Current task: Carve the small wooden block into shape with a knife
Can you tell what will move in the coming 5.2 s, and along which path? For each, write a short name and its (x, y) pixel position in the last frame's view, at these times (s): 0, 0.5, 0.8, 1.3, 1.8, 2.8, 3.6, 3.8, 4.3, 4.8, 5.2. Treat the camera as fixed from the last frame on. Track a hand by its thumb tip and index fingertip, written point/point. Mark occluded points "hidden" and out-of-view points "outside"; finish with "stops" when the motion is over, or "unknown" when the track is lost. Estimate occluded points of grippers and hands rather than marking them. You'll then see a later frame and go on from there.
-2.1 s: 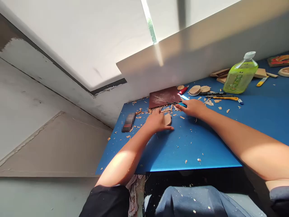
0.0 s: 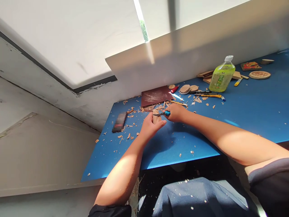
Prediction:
blue utility knife: (166, 113) (167, 109) (167, 109) (166, 112) (164, 113) (165, 114) (166, 110) (175, 102) (168, 109) (170, 111) (168, 114)
right hand: (165, 114)/(168, 117) (170, 112)/(170, 111) (170, 112)/(170, 110) (167, 114)/(169, 114) (168, 115)/(168, 115) (167, 116)/(168, 117) (170, 112)/(169, 111) (177, 107)/(178, 105) (164, 114)/(167, 113) (166, 113)/(166, 113) (168, 116)/(169, 116)

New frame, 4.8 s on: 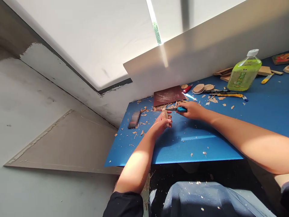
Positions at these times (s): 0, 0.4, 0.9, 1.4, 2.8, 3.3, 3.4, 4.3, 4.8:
blue utility knife: (181, 110) (180, 113) (180, 114) (181, 114) hidden (180, 116) (180, 116) (179, 110) (178, 108)
left hand: (172, 121)/(171, 113) (175, 122)/(171, 117) (177, 124)/(172, 117) (177, 124)/(172, 118) (173, 124)/(169, 117) (173, 123)/(170, 118) (173, 123)/(170, 119) unknown
right hand: (178, 112)/(177, 111) (179, 115)/(181, 115) stops

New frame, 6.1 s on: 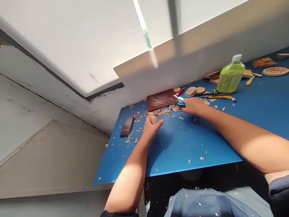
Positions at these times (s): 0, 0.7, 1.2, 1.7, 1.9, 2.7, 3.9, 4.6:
small oval wooden block: (153, 119) (161, 122) (161, 122) (159, 121) (158, 121) (162, 123) (161, 121) (145, 115)
blue utility knife: (181, 104) (171, 119) (172, 115) (173, 112) (184, 101) (172, 121) (172, 114) (181, 101)
left hand: (163, 120)/(156, 120) (169, 126)/(164, 125) (168, 124)/(163, 124) unknown
right hand: (180, 107)/(184, 107) (172, 122)/(174, 122) (177, 117)/(176, 116) (178, 114)/(178, 113) (185, 107)/(188, 106) (172, 125)/(174, 125) (175, 117)/(176, 117) (183, 105)/(187, 104)

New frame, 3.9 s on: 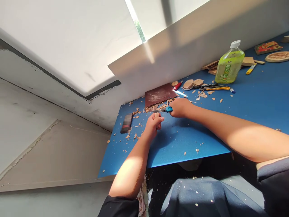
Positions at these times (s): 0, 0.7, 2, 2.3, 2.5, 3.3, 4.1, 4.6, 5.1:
small oval wooden block: (157, 116) (141, 112) (156, 116) (138, 115) (150, 113) (156, 118) (150, 116) (153, 118) (157, 116)
blue utility knife: (168, 109) (178, 95) (170, 109) (186, 93) (175, 100) (168, 114) (176, 102) (175, 104) (167, 116)
left hand: (164, 118)/(160, 118) (147, 113)/(144, 113) (166, 118)/(159, 118) (150, 113)/(146, 116) (157, 115)/(151, 117) (164, 121)/(159, 120) (154, 117)/(156, 114) (153, 117)/(159, 112) (163, 126)/(163, 115)
right hand: (172, 112)/(173, 111) (180, 99)/(184, 98) (173, 112)/(174, 110) (182, 99)/(188, 99) (176, 103)/(180, 103) (170, 116)/(172, 116) (173, 106)/(177, 105) (169, 108)/(174, 108) (167, 119)/(170, 118)

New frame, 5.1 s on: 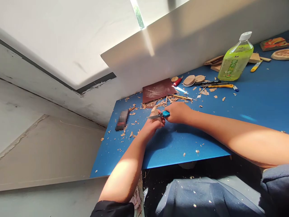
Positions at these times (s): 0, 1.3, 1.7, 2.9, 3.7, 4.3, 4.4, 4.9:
blue utility knife: (165, 114) (168, 108) (169, 110) (169, 107) (169, 110) (170, 108) (170, 108) (169, 111)
right hand: (165, 117)/(168, 116) (171, 111)/(172, 109) (170, 112)/(171, 111) (173, 109)/(174, 107) (170, 113)/(172, 113) (173, 110)/(173, 109) (172, 111)/(174, 110) (168, 115)/(172, 116)

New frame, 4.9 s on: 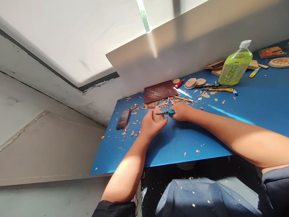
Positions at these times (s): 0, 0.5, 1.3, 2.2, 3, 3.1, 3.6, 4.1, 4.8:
small oval wooden block: (158, 115) (158, 114) (159, 115) (158, 114) (153, 113) (152, 111) (154, 111) (147, 109) (145, 107)
blue utility knife: (171, 112) (171, 109) (170, 111) (171, 107) (177, 101) (176, 101) (175, 100) (179, 94) (181, 92)
left hand: (167, 119)/(159, 112) (166, 118)/(159, 113) (167, 120)/(159, 111) (166, 118)/(159, 111) (162, 116)/(153, 108) (162, 117)/(152, 106) (163, 116)/(153, 105) (157, 111)/(145, 106) (146, 105)/(144, 106)
right hand: (170, 115)/(173, 117) (173, 111)/(174, 110) (171, 114)/(173, 114) (173, 110)/(174, 108) (174, 106)/(178, 105) (174, 106)/(178, 105) (173, 105)/(173, 100) (174, 98)/(176, 98) (174, 100)/(180, 101)

